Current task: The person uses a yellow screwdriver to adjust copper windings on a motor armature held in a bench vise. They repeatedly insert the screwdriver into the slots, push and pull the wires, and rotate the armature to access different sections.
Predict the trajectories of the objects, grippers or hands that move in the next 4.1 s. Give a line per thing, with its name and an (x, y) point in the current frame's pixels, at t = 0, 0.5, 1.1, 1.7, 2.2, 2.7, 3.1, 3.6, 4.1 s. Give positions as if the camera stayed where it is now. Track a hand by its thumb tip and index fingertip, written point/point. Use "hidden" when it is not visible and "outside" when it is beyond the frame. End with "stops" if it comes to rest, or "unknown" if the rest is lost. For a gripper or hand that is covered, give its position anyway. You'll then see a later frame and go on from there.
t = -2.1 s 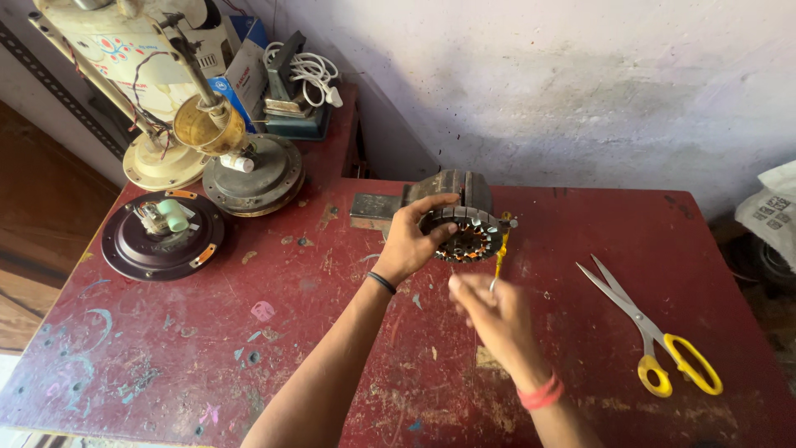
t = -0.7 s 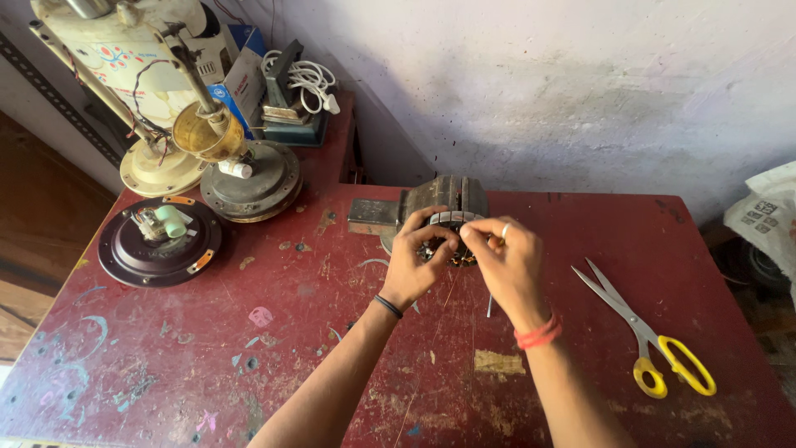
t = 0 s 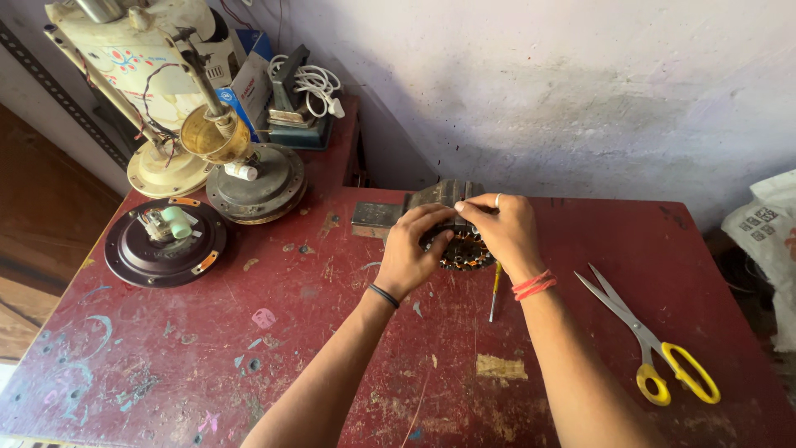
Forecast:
yellow screwdriver: (498, 276) (498, 276) (498, 276) (498, 276) (498, 276) (531, 256) (597, 236) (516, 254) (463, 247)
thin copper wire: (427, 380) (437, 338) (438, 341) (457, 292) (463, 322) (428, 371) stops
right hand: (461, 205)/(469, 201) (450, 255)/(456, 257) (444, 257)/(446, 258) (466, 304)/(454, 302) (480, 332)/(473, 341) (491, 296)/(497, 296) (533, 295)/(531, 289) (485, 253)/(482, 243) (471, 242)/(470, 235)

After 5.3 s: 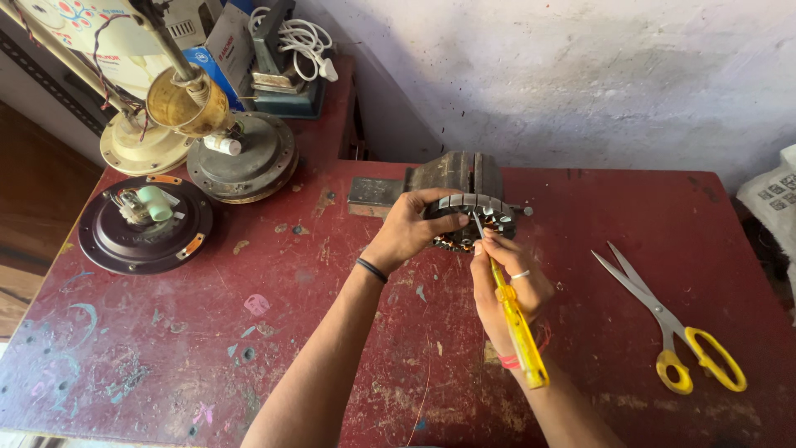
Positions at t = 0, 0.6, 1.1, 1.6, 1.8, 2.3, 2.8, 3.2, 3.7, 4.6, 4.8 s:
yellow screwdriver: (507, 299) (503, 304) (513, 300) (527, 324) (520, 322) (528, 329) (658, 340) (546, 328) (524, 341) stops
thin copper wire: (429, 355) (429, 355) (429, 355) (429, 355) (429, 355) (429, 355) (429, 355) (444, 269) (449, 343) (472, 306) (464, 247)
left hand: (463, 221)/(468, 203) (464, 219)/(468, 200) (467, 220)/(474, 196) (462, 219)/(471, 198) (458, 222)/(471, 199) (459, 219)/(467, 202) (442, 230)/(429, 198) (438, 269)/(457, 274) (443, 376)/(469, 372) (469, 250)/(471, 237) (455, 222)/(458, 229)
right hand: (480, 246)/(487, 241) (475, 251)/(480, 245) (479, 241)/(484, 237) (482, 257)/(487, 251) (479, 253)/(482, 249) (482, 256)/(488, 252) (569, 279)/(564, 278) (537, 337)/(542, 333) (515, 310)/(524, 305) (477, 285)/(472, 275) (480, 220)/(479, 212)

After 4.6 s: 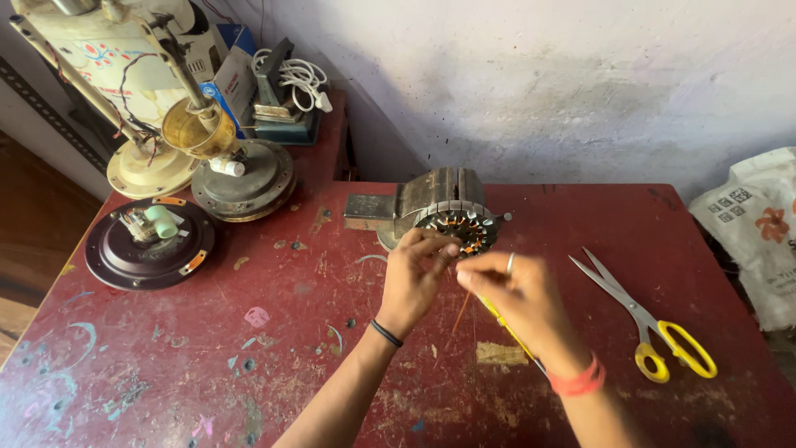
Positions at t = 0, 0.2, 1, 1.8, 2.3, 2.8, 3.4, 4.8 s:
thin copper wire: (463, 309) (453, 254) (436, 314) (448, 269) (456, 326) (465, 330) (460, 335) (448, 326)
left hand: (458, 251)/(459, 239) (444, 228)/(447, 235) (452, 220)/(458, 241) (448, 272)/(463, 285) (438, 373)/(465, 360) (441, 427)/(476, 429) (435, 435)/(461, 445) (436, 266)/(453, 236)
right hand: (466, 280)/(462, 273) (466, 222)/(464, 216) (454, 195)/(454, 187) (459, 198)/(457, 191) (470, 222)/(476, 191) (455, 227)/(465, 195) (457, 227)/(472, 201) (460, 246)/(456, 244)

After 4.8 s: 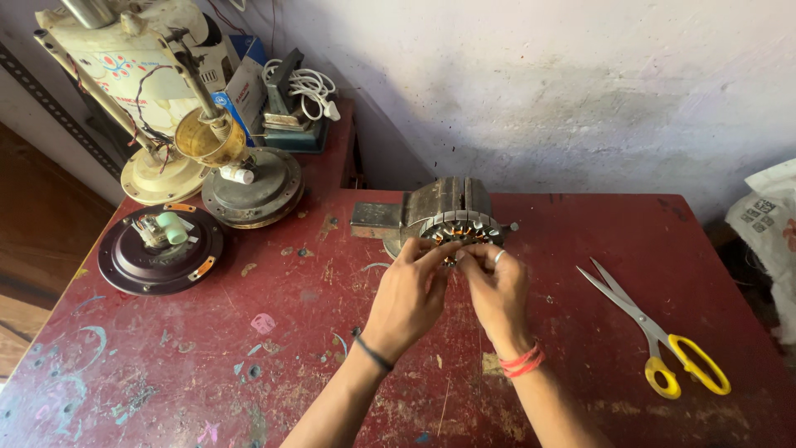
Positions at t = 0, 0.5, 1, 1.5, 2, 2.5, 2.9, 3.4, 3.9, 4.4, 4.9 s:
thin copper wire: (450, 336) (470, 303) (457, 226) (454, 231) (451, 229) (464, 260) (464, 275) (463, 274) (461, 285) (451, 324) (435, 338)
left hand: (439, 275)/(457, 245) (455, 238)/(453, 232) (452, 234)/(447, 237) (457, 238)/(455, 235) (447, 231)/(446, 238) (465, 258)/(476, 270) (465, 273)/(474, 275) (467, 272)/(473, 272) (462, 285)/(469, 282) (441, 340)/(455, 328) (441, 258)/(425, 216)
right hand: (463, 255)/(459, 253) (469, 245)/(467, 241) (466, 204)/(467, 203) (460, 205)/(457, 210) (454, 204)/(454, 209) (457, 208)/(458, 213) (459, 233)/(464, 191) (451, 237)/(458, 192) (452, 240)/(453, 199) (459, 235)/(464, 205) (465, 236)/(475, 200)

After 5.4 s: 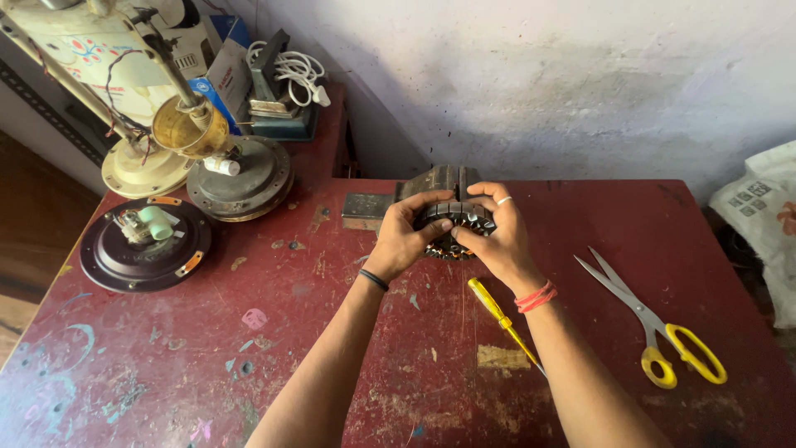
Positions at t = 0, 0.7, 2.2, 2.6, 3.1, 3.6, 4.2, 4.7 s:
yellow screwdriver: (506, 325) hidden (587, 218) (505, 184) (486, 200) (530, 246) (502, 299) (488, 299)
left hand: (451, 225)/(451, 196) (449, 228)/(450, 197) (449, 230)/(427, 206) (451, 230)/(430, 209) (452, 231)/(433, 210) (455, 230)/(442, 202) (455, 227)/(436, 208) (457, 227)/(439, 208)
right hand: (456, 232)/(471, 192) (453, 254)/(452, 254) (502, 244)/(508, 225) (463, 212)/(471, 201) (453, 220)/(455, 212) (470, 231)/(477, 226) (470, 254)/(478, 253) (465, 254)/(473, 255)

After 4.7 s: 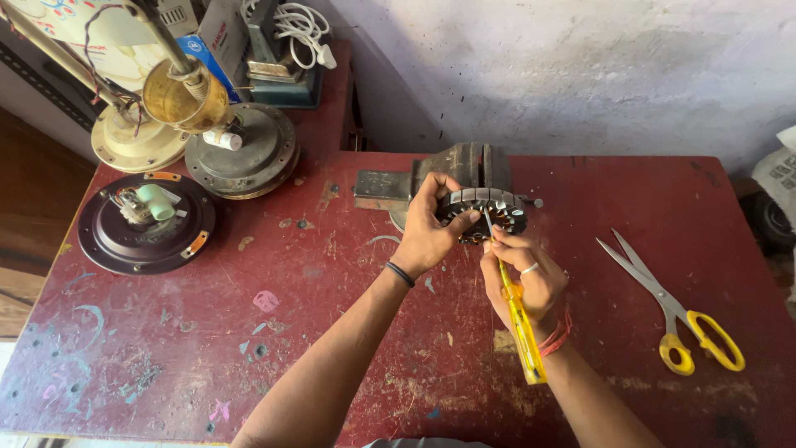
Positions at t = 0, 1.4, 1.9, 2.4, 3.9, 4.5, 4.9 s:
yellow screwdriver: (514, 296) (505, 319) (648, 329) (546, 322) (545, 372) stops
thin copper wire: hidden hidden hidden hidden (491, 310) (477, 209) (478, 237)
left hand: (477, 215)/(458, 194) (474, 220)/(463, 191) (463, 228)/(446, 206) (443, 301)/(463, 309) (483, 227)/(480, 220) (476, 210)/(469, 222) (477, 235)/(480, 242)
right hand: (488, 247)/(498, 248) (483, 251)/(492, 255) (581, 271)/(583, 275) (538, 333)/(544, 329) (494, 273)/(488, 266) (487, 189)/(495, 180) (484, 184)/(486, 190)

